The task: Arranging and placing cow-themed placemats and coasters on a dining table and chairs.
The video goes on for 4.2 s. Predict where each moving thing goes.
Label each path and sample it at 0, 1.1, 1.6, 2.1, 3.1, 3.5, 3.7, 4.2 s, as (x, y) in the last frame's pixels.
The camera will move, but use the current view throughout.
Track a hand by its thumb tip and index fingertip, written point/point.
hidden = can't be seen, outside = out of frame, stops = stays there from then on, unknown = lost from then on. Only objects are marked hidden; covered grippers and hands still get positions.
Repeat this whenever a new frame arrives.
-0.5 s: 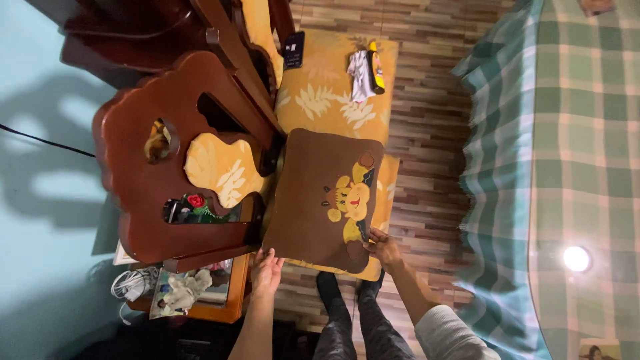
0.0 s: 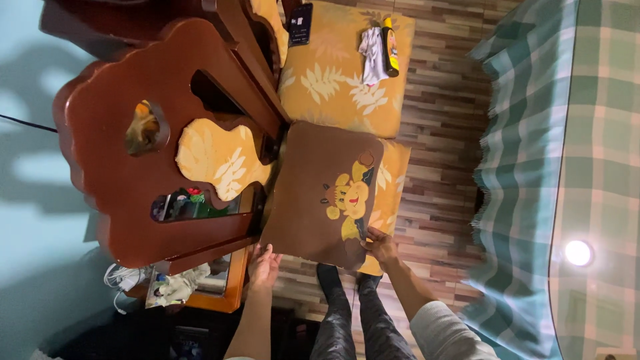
brown cow-print placemat: (323, 195) (324, 179) (324, 181) (325, 205) stops
left hand: (269, 245)/(265, 237) (271, 220)/(265, 216) (263, 224)/(264, 225) (272, 242)/(271, 243) (380, 277)/(399, 257) (501, 298)/(523, 286) (559, 327)/(579, 315) outside
right hand: (362, 243)/(360, 227) (355, 218)/(355, 211) (361, 221)/(361, 214) (386, 236)/(386, 229) outside outside outside outside

